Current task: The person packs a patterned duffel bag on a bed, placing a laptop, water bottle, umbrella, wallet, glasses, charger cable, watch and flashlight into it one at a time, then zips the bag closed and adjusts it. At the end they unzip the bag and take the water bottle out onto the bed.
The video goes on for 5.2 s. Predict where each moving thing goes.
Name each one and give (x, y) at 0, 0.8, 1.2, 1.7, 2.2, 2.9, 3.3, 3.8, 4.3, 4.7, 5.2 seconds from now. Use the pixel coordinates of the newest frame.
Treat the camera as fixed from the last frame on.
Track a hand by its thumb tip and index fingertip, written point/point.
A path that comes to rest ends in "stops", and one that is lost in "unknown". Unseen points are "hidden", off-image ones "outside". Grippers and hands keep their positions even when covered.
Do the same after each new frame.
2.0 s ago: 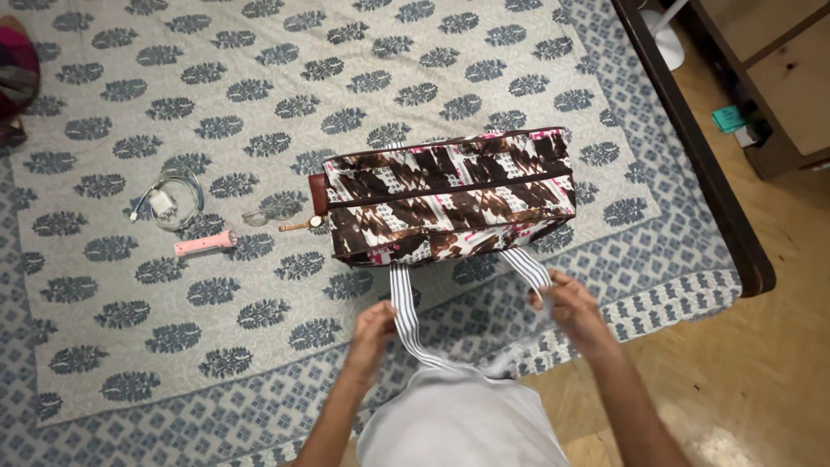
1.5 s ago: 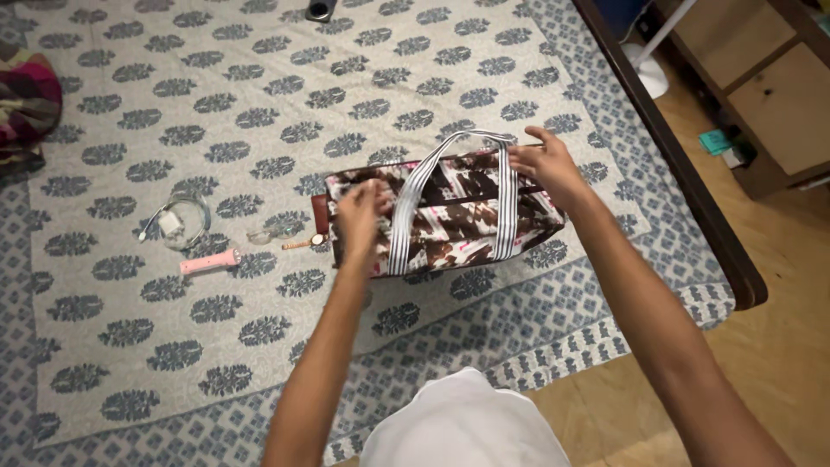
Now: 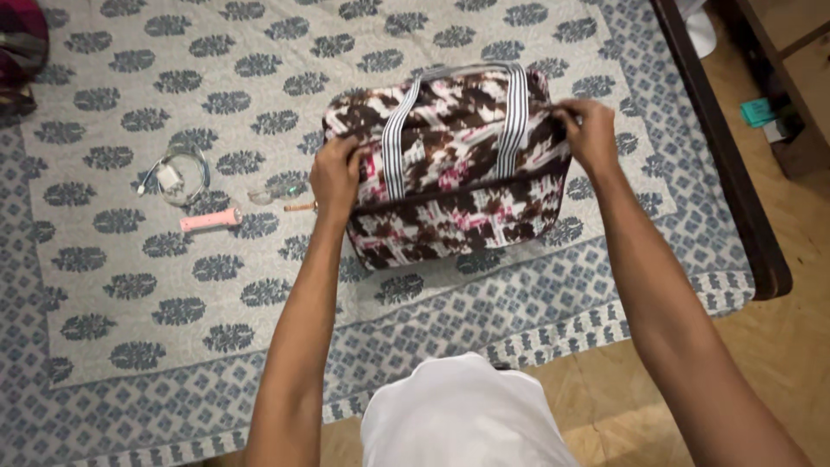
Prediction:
patterned duffel bag: (449, 162) (458, 192) (460, 197) (463, 194) (465, 196) (462, 190) (459, 191) (460, 190) (470, 207) (474, 215) (472, 216)
left hand: (366, 144)/(358, 137) (384, 225)/(375, 211) (360, 245)/(344, 221) (357, 252)/(351, 236) (356, 245)/(353, 239) (346, 252)/(344, 243) (399, 282)/(384, 269) (429, 283)/(413, 271) (448, 293)/(438, 276) (463, 290)/(455, 287) (454, 301)/(443, 300)
right hand: (546, 98)/(550, 87) (578, 176)/(577, 165) (592, 206)/(620, 201) (355, 277)/(366, 269) (353, 272)/(364, 263) (573, 225)/(586, 223) (529, 257)/(534, 243) (498, 281)/(502, 252) (498, 292)/(500, 276) (459, 272)/(462, 267) (456, 244)/(463, 236)

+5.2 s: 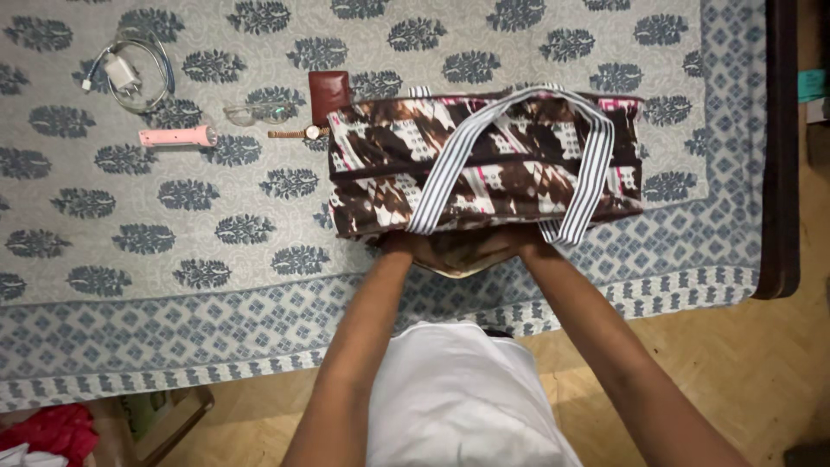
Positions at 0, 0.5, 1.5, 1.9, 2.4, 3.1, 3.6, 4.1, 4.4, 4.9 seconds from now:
patterned duffel bag: (485, 171) (494, 166) (490, 175) (490, 175) (490, 175) (486, 160) (489, 154) (491, 164) stops
pink flashlight: (176, 136) (176, 136) (175, 135) (194, 149) (327, 273) (481, 244) (426, 233) (422, 240) (420, 241) hidden
left hand: (448, 258)/(437, 253) (462, 249)/(449, 241) (211, 166)/(190, 121) (229, 157)/(216, 139) (342, 276)/(333, 261) (430, 265)/(421, 234) (390, 258)/(388, 232) (389, 262)/(391, 246) (388, 263)/(392, 246) (390, 272)/(396, 255)
right hand: (462, 200)/(470, 191) (474, 225)/(484, 218) (502, 332)/(513, 302) (524, 338)/(541, 315) (465, 321)/(472, 289) (517, 256)/(503, 230) (460, 235)/(452, 226) (442, 226)/(436, 220) (446, 248)/(442, 245) (417, 236)/(416, 229)

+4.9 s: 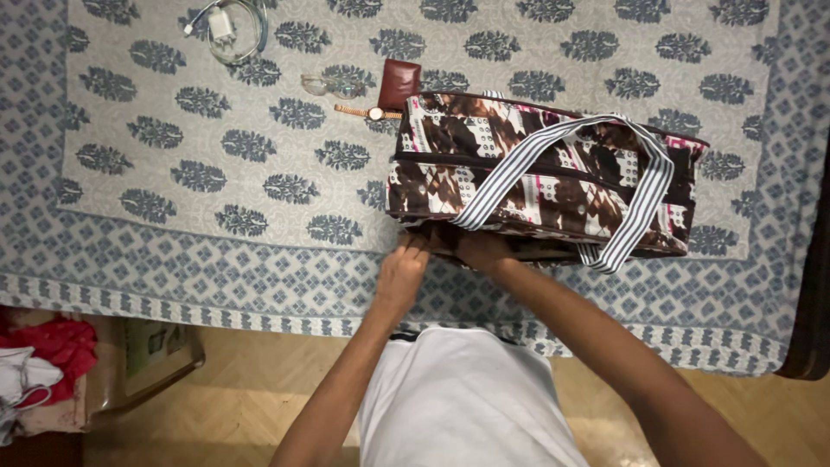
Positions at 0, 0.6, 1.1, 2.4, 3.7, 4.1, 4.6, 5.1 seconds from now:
patterned duffel bag: (545, 175) (541, 177) (541, 177) (541, 177) (527, 178) (530, 180) (524, 183) (544, 179)
wristwatch with tan strap: (375, 114) (375, 114) (379, 116) (487, 274) hidden hidden hidden hidden
left hand: (416, 265)/(425, 249) (337, 200)/(334, 198) (381, 130)/(384, 117) (473, 273)/(479, 255) (485, 247)/(484, 238) (557, 249)/(566, 242) (527, 273)/(523, 258) (378, 242)/(386, 231)
right hand: (448, 238)/(448, 232) (499, 311)/(494, 298) (468, 342)/(466, 331) (495, 276)/(490, 276) (541, 263)/(515, 249) (538, 208)/(524, 179) (550, 260)/(541, 246) (489, 321)/(476, 284)

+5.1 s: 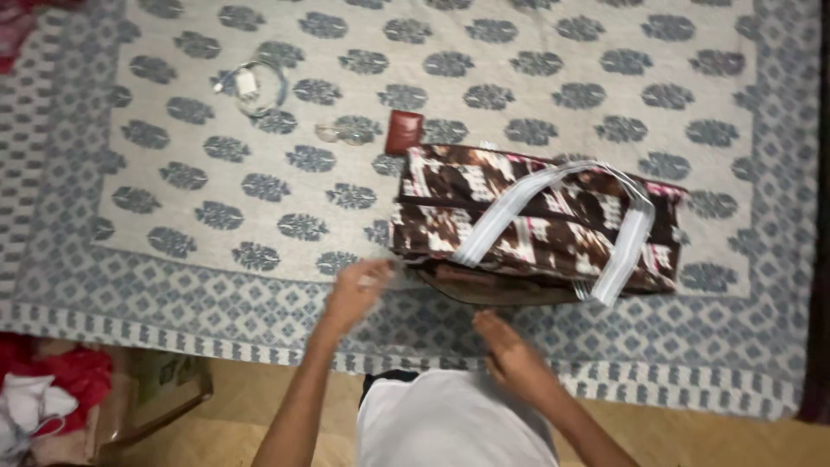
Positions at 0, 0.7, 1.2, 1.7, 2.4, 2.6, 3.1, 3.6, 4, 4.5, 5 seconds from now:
white charger with coiled cable: (253, 87) (253, 87) (246, 76) (251, 90) (245, 258) (249, 274) (314, 241) (362, 229) (345, 243) (374, 238) (470, 278)
left hand: (383, 278)/(391, 268) (321, 95)/(271, 65) (286, 98)/(238, 49) (274, 120)/(245, 86) (232, 275)/(279, 237) (208, 281)/(267, 244) (345, 264)/(328, 211) (372, 255)/(351, 204) (317, 244)/(317, 223) (306, 236)/(340, 218) (392, 275)/(410, 266)
right hand: (492, 357)/(479, 320) (425, 355)/(418, 339) unknown

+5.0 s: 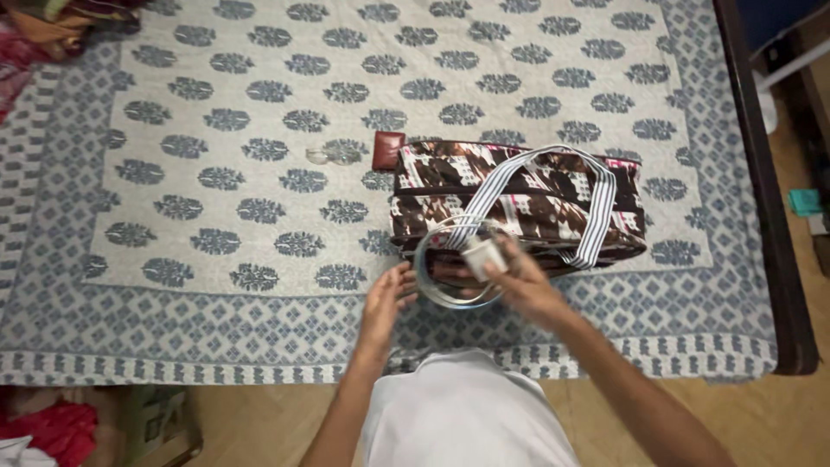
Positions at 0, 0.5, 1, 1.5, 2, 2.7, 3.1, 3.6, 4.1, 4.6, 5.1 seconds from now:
patterned duffel bag: (517, 204) (517, 204) (514, 209) (515, 212) (523, 215) (519, 243) (529, 239) (517, 226) (507, 212) stops
white charger with coiled cable: (468, 262) (492, 292) (481, 286) hidden hidden hidden hidden hidden hidden hidden hidden
brown leather wallet: (386, 149) (386, 149) (386, 149) (386, 149) (386, 149) (392, 159) (410, 150) (640, 162) hidden hidden hidden
left hand: (395, 274)/(409, 267) (459, 300)/(441, 280) (473, 304)/(462, 273) (455, 305)/(465, 289) (475, 313)/(483, 293) (504, 333)/(510, 319) (501, 332)/(505, 324) (482, 331)/(493, 317) (468, 311)/(473, 299) (464, 302)/(470, 295) (465, 304)/(473, 295)
right hand: (487, 264)/(481, 237) (514, 299)/(486, 274) (468, 283)/(463, 276) (471, 301)/(470, 269) (510, 317)/(496, 286) (401, 198)/(377, 155) (407, 168)/(389, 156) (600, 186)/(624, 147) (529, 298)/(507, 275) (514, 288)/(495, 256) (517, 310)/(498, 292)

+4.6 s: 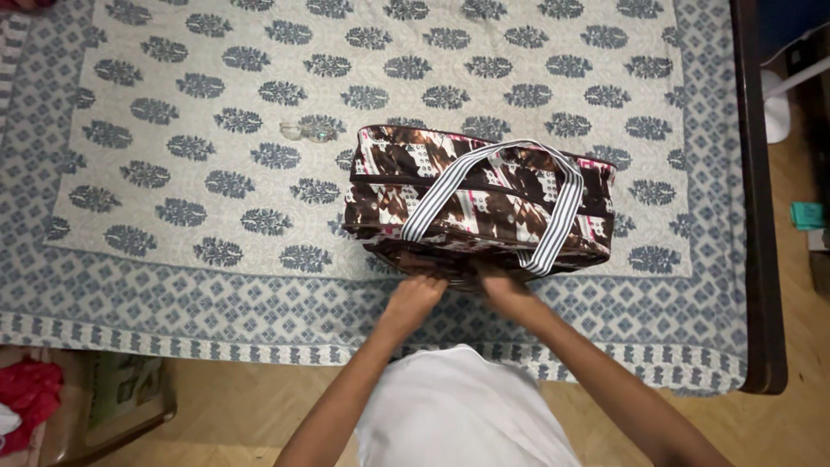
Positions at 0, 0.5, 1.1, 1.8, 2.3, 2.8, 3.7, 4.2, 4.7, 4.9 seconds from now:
patterned duffel bag: (480, 198) (480, 200) (485, 198) (496, 213) (511, 242) (479, 207) stops
clear-framed glasses: (307, 131) (307, 131) (307, 131) (307, 131) (314, 138) (278, 228) hidden hidden hidden hidden
left hand: (432, 294)/(439, 287) (432, 296)/(441, 287) (449, 289)/(451, 285) (328, 240)/(329, 236) (313, 148)/(318, 130) (290, 250)/(282, 248) (442, 281)/(446, 270) (439, 290)/(427, 280) (442, 297)/(444, 273) (471, 307)/(481, 282)
right hand: (484, 283)/(468, 249) (485, 306)/(468, 286) (484, 298)/(472, 275) (482, 321)/(477, 296) (491, 360)/(489, 334) (499, 347)/(511, 324) (519, 346)/(534, 321) (550, 300)/(563, 284) (564, 276)/(569, 272) (566, 282)/(570, 275)

